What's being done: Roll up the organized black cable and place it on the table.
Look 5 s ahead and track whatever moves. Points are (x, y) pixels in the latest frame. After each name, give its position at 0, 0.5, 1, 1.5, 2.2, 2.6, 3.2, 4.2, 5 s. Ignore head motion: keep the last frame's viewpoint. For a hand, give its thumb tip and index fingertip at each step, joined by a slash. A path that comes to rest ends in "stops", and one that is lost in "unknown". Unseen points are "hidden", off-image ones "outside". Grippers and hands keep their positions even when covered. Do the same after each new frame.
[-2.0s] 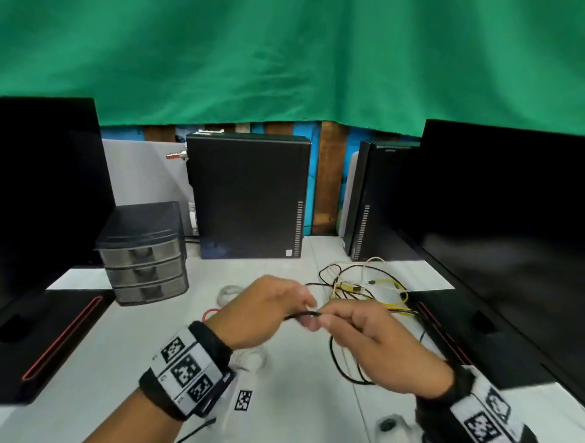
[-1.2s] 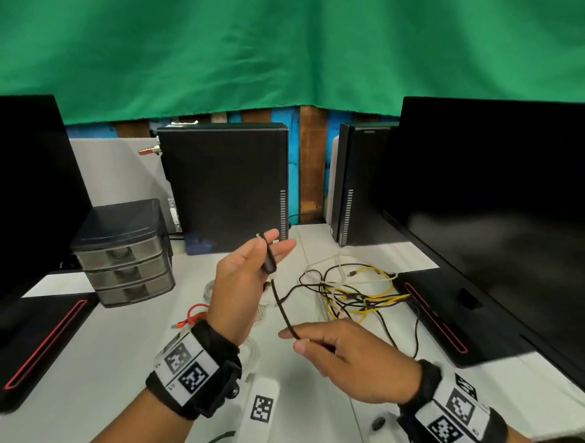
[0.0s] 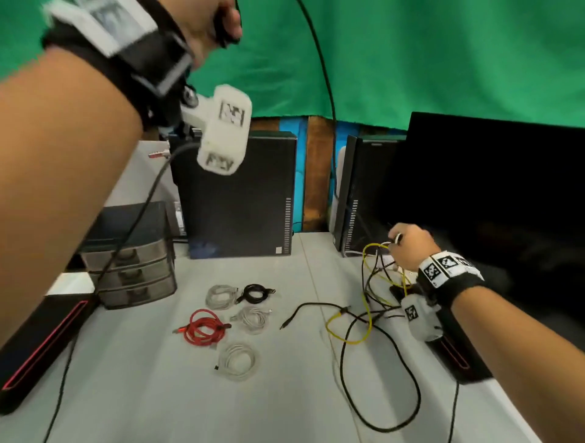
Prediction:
thick black cable: hidden hidden hidden (325, 74) (321, 122) (310, 125) (221, 97) (312, 161) (337, 209)
thin black cable: (383, 324) (389, 329) (390, 333) (394, 351) stops
tangled yellow and white cables: (356, 303) (353, 306) (359, 302) (378, 288) stops

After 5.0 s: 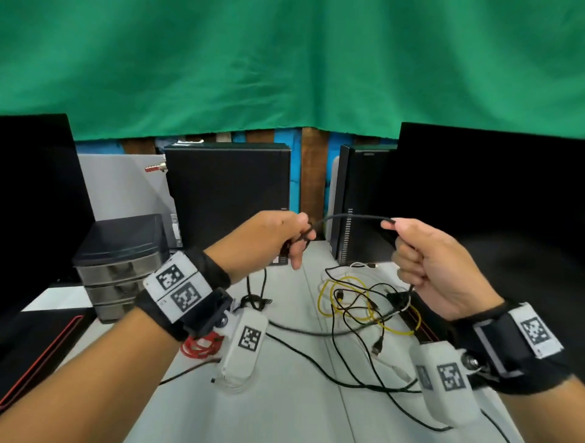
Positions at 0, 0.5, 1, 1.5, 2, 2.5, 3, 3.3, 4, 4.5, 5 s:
thick black cable: (329, 219) (315, 270) (330, 325) (283, 301) (319, 330) (284, 291) (314, 297) (295, 297) (291, 270) (310, 247) (233, 275)
left hand: (304, 215)/(311, 243) (307, 244)/(323, 256) (329, 304)/(333, 346) (276, 270)/(309, 291) (319, 301)/(345, 349) (269, 267)/(300, 285) (329, 318)/(325, 316) (309, 309)/(295, 317) (285, 264)/(263, 279) (308, 238)/(299, 266) (245, 261)/(232, 290)
right hand: (402, 225)/(384, 226) (344, 327)/(335, 325) (340, 329)/(334, 339) (295, 370)/(275, 364) (351, 304)/(339, 310) (301, 361)/(288, 347) (343, 329)/(334, 305) (341, 338)/(315, 306) (320, 226)/(339, 246) (301, 288)/(304, 282) (413, 198)/(409, 209)

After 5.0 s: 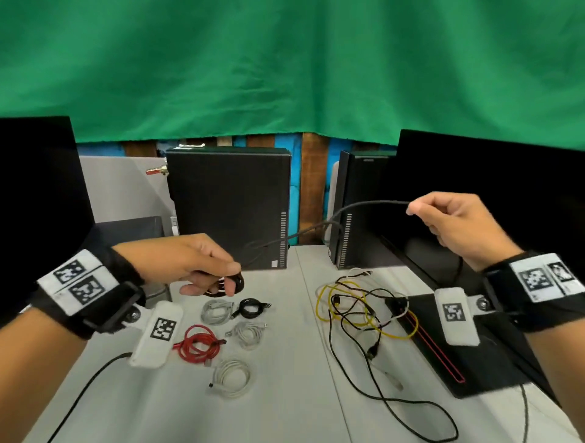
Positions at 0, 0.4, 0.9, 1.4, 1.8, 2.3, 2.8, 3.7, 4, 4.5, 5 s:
thick black cable: (233, 279) (215, 187) (263, 254) (161, 57) (222, 88) (219, 103) (219, 113) (182, 160) (129, 133) (164, 120) (182, 132)
left hand: (245, 265)/(232, 294) (200, 168)/(215, 183) (254, 233)/(258, 246) (130, 25)/(135, 28) (204, 61)/(210, 70) (205, 78)/(210, 88) (206, 92)/(209, 99) (168, 133)/(164, 151) (109, 107)/(112, 118) (149, 92)/(156, 104) (176, 97)/(175, 113)
right hand: (412, 204)/(408, 215) (362, 298)/(370, 317) (392, 233)/(384, 243) (406, 227)/(423, 238) (418, 76)/(435, 75) (384, 145)/(383, 156) (423, 97)/(426, 112) (403, 178)/(407, 195) (424, 172)/(427, 185) (418, 149)/(424, 154) (366, 226)/(371, 237)

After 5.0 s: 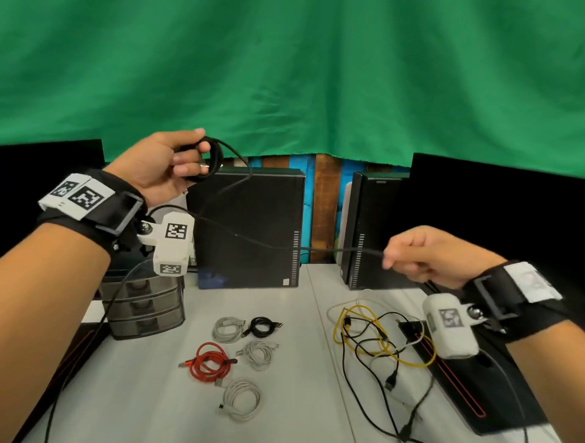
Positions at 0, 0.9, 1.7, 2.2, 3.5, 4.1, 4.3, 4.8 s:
thick black cable: (207, 159) (307, 163) (125, 78) (200, 102) (293, 286) (305, 312) (333, 359) (301, 308)
left hand: (202, 126)/(201, 141) (311, 133)/(313, 157) (102, 38)/(104, 45) (186, 69)/(195, 80) (294, 260)/(306, 288) (297, 296)/(322, 325) (332, 341)/(338, 391) (287, 288)/(319, 289)
right hand: (381, 250)/(386, 261) (331, 179)/(339, 179) (432, 206)/(446, 204) (409, 111)/(410, 120) (315, 309)/(307, 326) (324, 404)/(306, 406) (367, 346)/(363, 365) (324, 375)/(303, 360)

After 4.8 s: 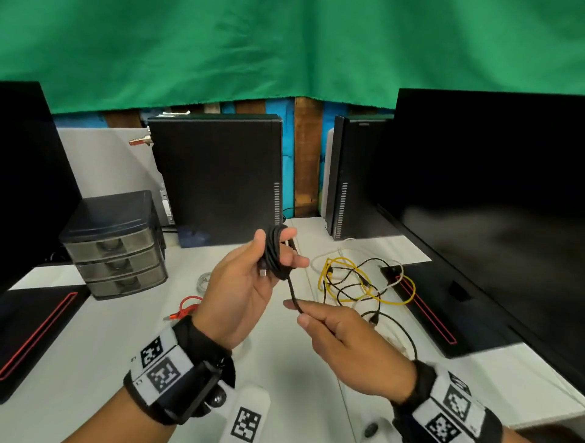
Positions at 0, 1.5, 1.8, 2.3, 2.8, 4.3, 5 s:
thick black cable: (277, 252) (300, 304) (280, 264) (284, 270) (295, 278) (288, 296) (289, 288)
left hand: (259, 232)/(295, 232) (308, 280)/(328, 315) (262, 227)/(306, 245) (294, 261)/(298, 300) (285, 237)/(298, 277) (285, 247)/(267, 293) (290, 247)/(326, 285)
right hand: (302, 313)/(281, 302) (345, 271)/(343, 283) (340, 268)/(324, 261) (318, 289)/(313, 300) (325, 288)/(322, 310) (336, 275)/(327, 273) (323, 280)/(287, 293)

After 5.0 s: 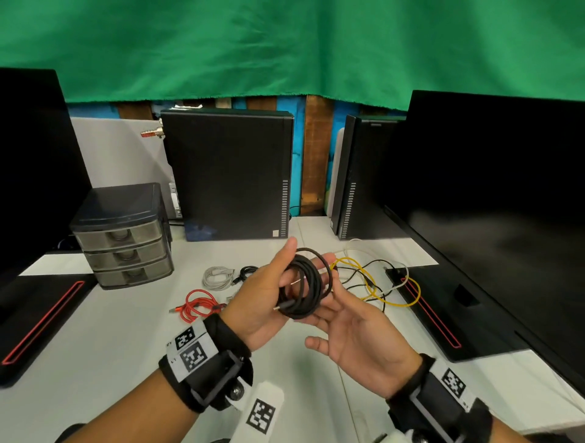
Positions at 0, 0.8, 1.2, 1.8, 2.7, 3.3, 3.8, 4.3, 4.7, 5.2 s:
thick black cable: (302, 285) (310, 285) (276, 255) (276, 277) (266, 265) (271, 263) stops
thin black cable: (373, 281) (373, 281) (373, 281) (373, 281) (373, 281) (371, 339) (365, 322) (377, 214) (377, 197) (380, 142)
left hand: (302, 244)/(335, 284) (310, 249)/(326, 262) (256, 214)/(293, 236) (243, 240)/(243, 248) (249, 256)/(250, 266) (317, 295)/(320, 298) (323, 281)/(333, 277) (358, 231)/(361, 247) (323, 258)/(326, 275) (310, 302)/(311, 319)
right hand: (332, 278)/(295, 290) (299, 317)/(313, 336) (282, 268)/(274, 272) (292, 272)/(303, 272) (279, 254)/(288, 265) (400, 313)/(376, 310) (369, 282)/(365, 283) (391, 202)/(386, 207) (409, 145)/(435, 170) (395, 12)/outside

